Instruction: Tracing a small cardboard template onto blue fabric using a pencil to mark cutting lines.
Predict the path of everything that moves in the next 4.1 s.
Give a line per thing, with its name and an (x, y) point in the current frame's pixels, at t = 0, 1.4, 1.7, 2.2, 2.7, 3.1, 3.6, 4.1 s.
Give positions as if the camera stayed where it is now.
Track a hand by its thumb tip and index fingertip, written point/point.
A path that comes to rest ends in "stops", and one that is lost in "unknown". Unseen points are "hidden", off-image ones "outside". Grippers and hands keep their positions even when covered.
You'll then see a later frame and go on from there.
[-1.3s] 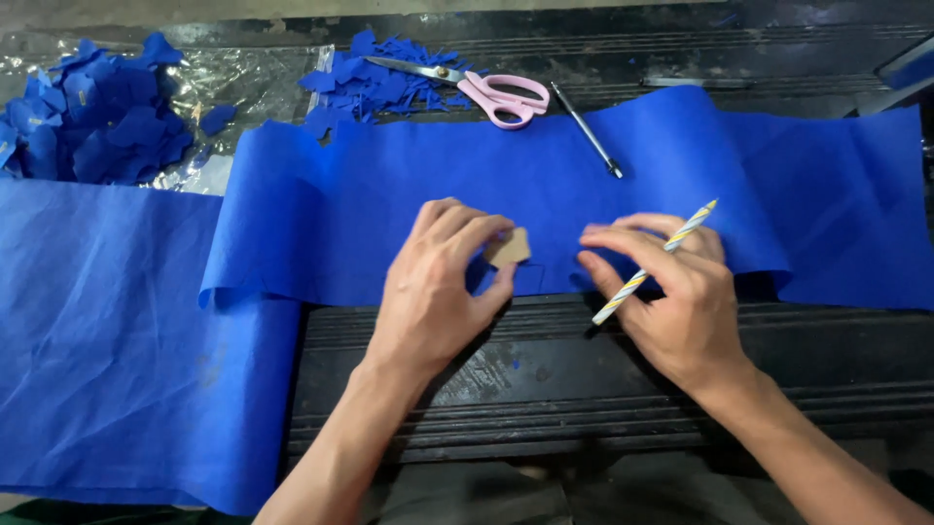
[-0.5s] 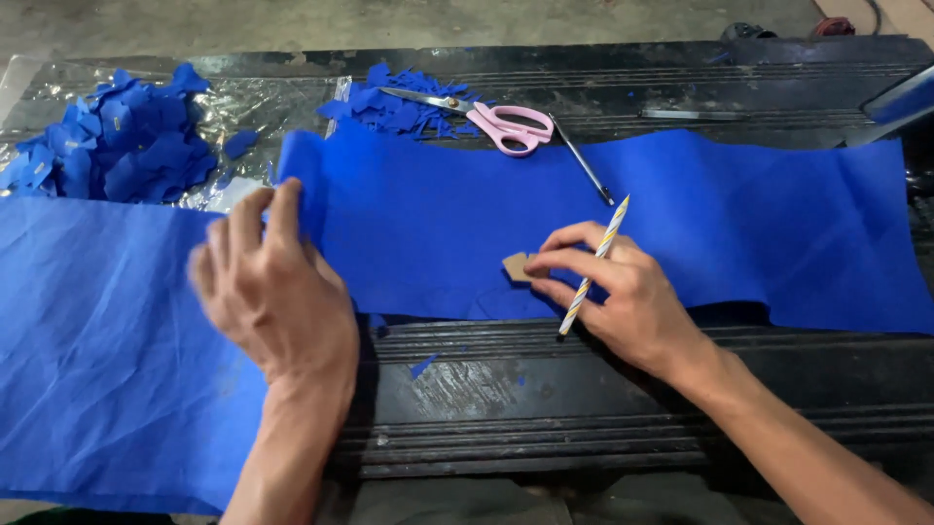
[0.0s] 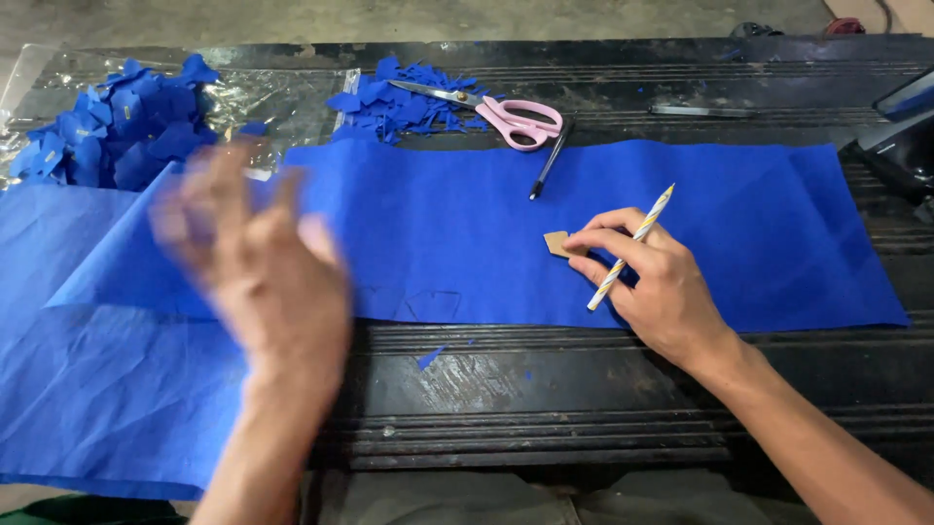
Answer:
small cardboard template: (560, 244) (576, 259) (580, 256) (572, 253) (520, 295) stops
yellow and white striped pencil: (630, 248) (642, 259) (648, 254) (649, 252) (589, 285) (597, 283) stops
left hand: (313, 229)/(299, 171) (492, 259)/(492, 235) stops
right hand: (576, 262)/(570, 247) (592, 274)/(576, 250) (598, 270)/(582, 246) (586, 272)/(579, 240) (531, 315)/(530, 294) (539, 315)/(534, 296) stops

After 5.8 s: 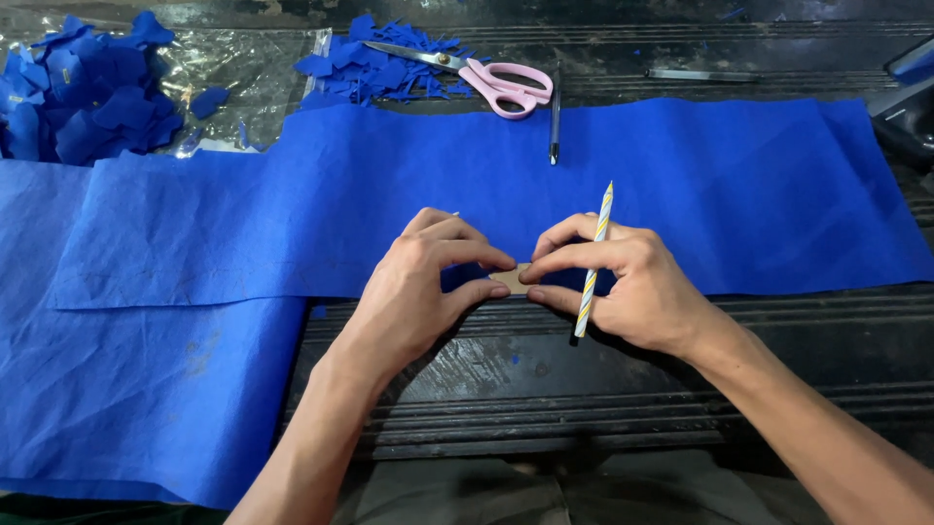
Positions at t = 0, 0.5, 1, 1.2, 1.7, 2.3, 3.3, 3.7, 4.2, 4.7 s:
small cardboard template: (511, 280) (510, 280) (509, 279) (510, 279) (515, 282) (529, 278) stops
yellow and white striped pencil: (594, 260) (593, 261) (590, 261) (592, 261) (592, 261) (653, 266) (629, 273) (625, 281) (623, 283) (612, 229)
left hand: (512, 285)/(518, 270) (512, 287)/(518, 270) (475, 222)/(493, 211) (490, 239)/(497, 230) (515, 288)/(523, 272) (497, 284)/(512, 299) (514, 327)/(540, 278) (511, 299)/(536, 288) (498, 290)/(535, 290) (496, 288)/(534, 290)
right hand: (529, 296)/(525, 276) (530, 298)/(523, 278) (527, 293)/(522, 281) (529, 297)/(526, 282) (525, 296)/(526, 279) (588, 263)/(577, 253) (567, 267)/(572, 272) (565, 274)/(573, 279) (562, 277)/(566, 273) (559, 259)/(555, 252)

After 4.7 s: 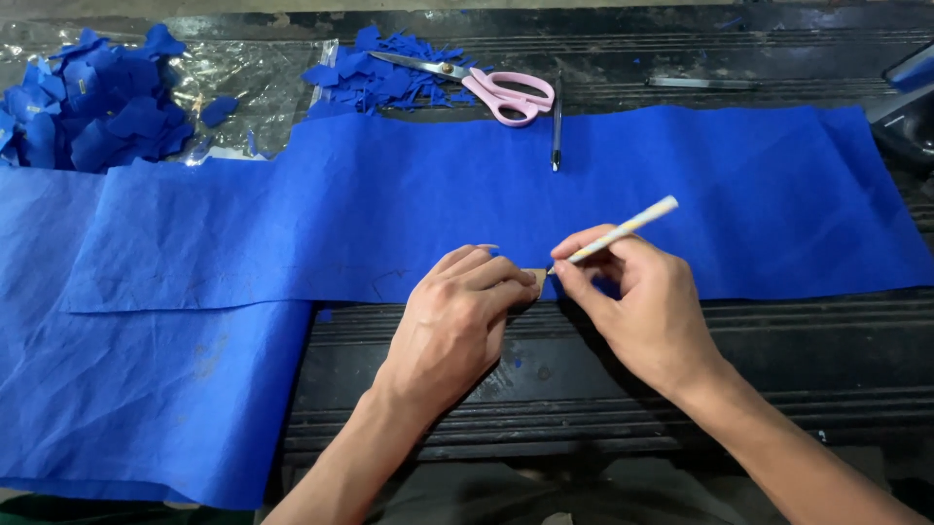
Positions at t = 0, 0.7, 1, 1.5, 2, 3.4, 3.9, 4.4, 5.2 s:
yellow and white striped pencil: (613, 235) (610, 250) (610, 250) (629, 241) (613, 250) (610, 255) (608, 264) (602, 274) (604, 264)
right hand: (561, 264)/(556, 257) (559, 273)/(556, 275) (560, 269)/(554, 277) (566, 259)/(564, 265) (561, 269)/(555, 273) (560, 275)/(556, 279) (558, 278)/(554, 280) (552, 294)/(548, 300) (558, 284)/(553, 289)

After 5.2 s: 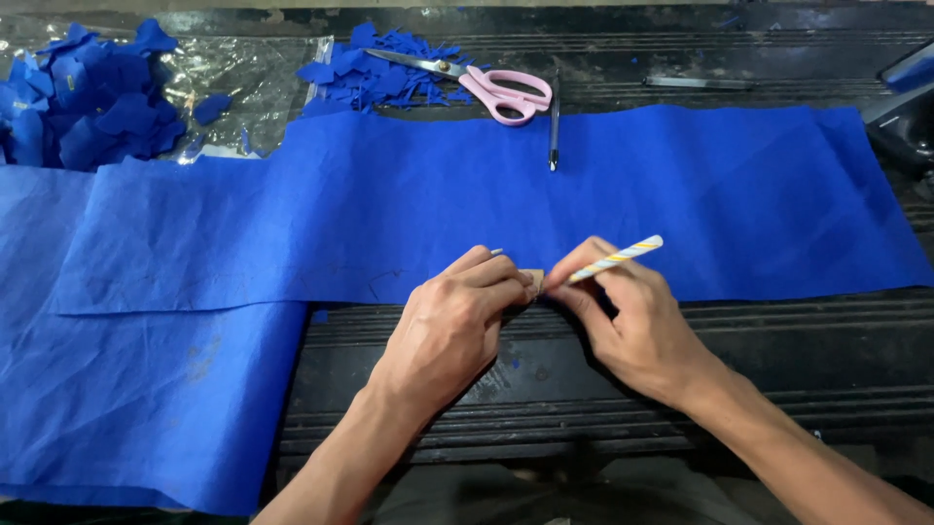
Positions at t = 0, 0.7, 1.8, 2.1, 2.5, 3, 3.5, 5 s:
small cardboard template: (531, 281) (530, 281) (531, 282) (532, 280) (532, 286) (525, 286) (524, 286) (511, 281)
yellow and white striped pencil: (603, 264) (605, 257) (627, 241) (686, 244) (615, 273) (616, 273) (608, 236) (590, 256)
left hand: (492, 297)/(526, 303) (492, 292)/(529, 300) (484, 296)/(521, 306) (518, 283)/(528, 301) (510, 308)/(531, 300) (518, 282)/(512, 279) (516, 292)/(511, 299) (515, 288)/(514, 292)
right hand: (556, 284)/(552, 289) (561, 271)/(553, 278) (567, 262)/(564, 266) (613, 225)/(618, 229) (539, 277)/(543, 250) (540, 279)/(540, 248) (540, 261)/(536, 251) (517, 273)/(533, 274)

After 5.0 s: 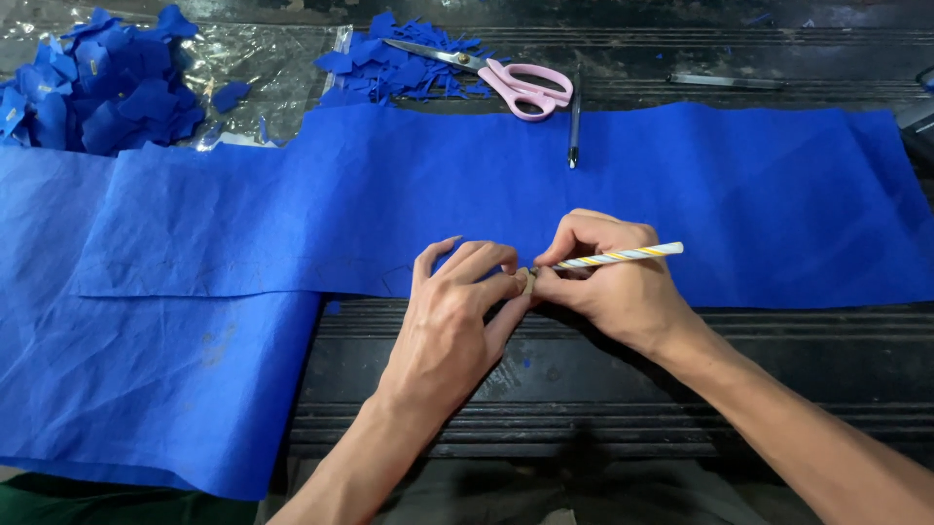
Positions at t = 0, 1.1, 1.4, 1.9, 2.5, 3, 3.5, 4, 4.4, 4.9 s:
yellow and white striped pencil: (607, 258) (606, 253) (600, 242) (585, 224) (585, 223) (590, 226) (584, 224) (557, 200) (560, 193) (557, 202)
right hand: (531, 273)/(548, 274) (538, 272)/(550, 270) (535, 281)/(553, 276) (537, 274)/(539, 268) (537, 278)/(541, 268) (539, 270)/(543, 264) (531, 276)/(543, 268) (515, 251)/(528, 268) (517, 243)/(536, 263) (516, 251)/(529, 265)

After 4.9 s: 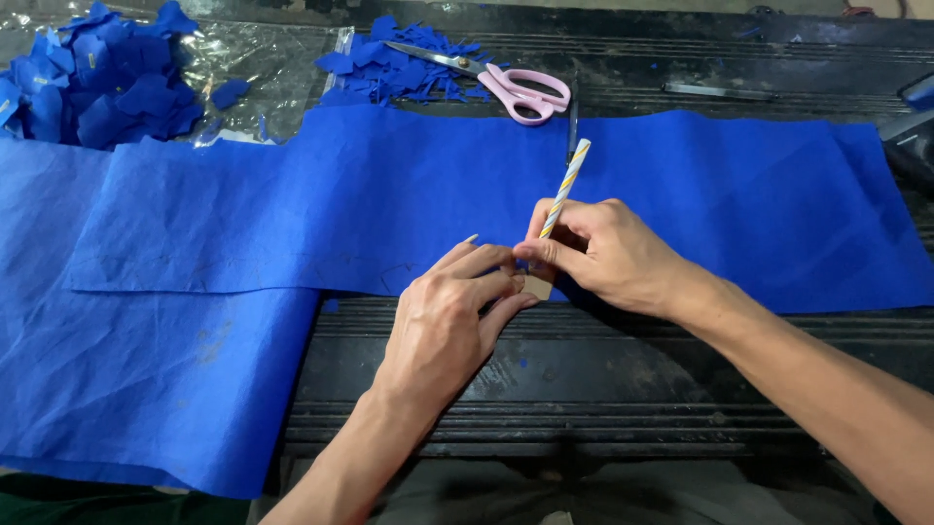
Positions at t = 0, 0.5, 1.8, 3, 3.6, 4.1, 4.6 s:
yellow and white striped pencil: (560, 201) (562, 203) (594, 189) (605, 222) (601, 217) stops
left hand: (531, 291)/(522, 293) (534, 290)/(521, 291) (535, 292)/(520, 295) (550, 291)/(519, 296) (552, 295)/(523, 292) (545, 293)/(533, 298) (551, 292)/(547, 295)
right hand: (519, 249)/(532, 263) (519, 253)/(534, 269) (538, 224)/(548, 236) (552, 254)/(554, 269) stops

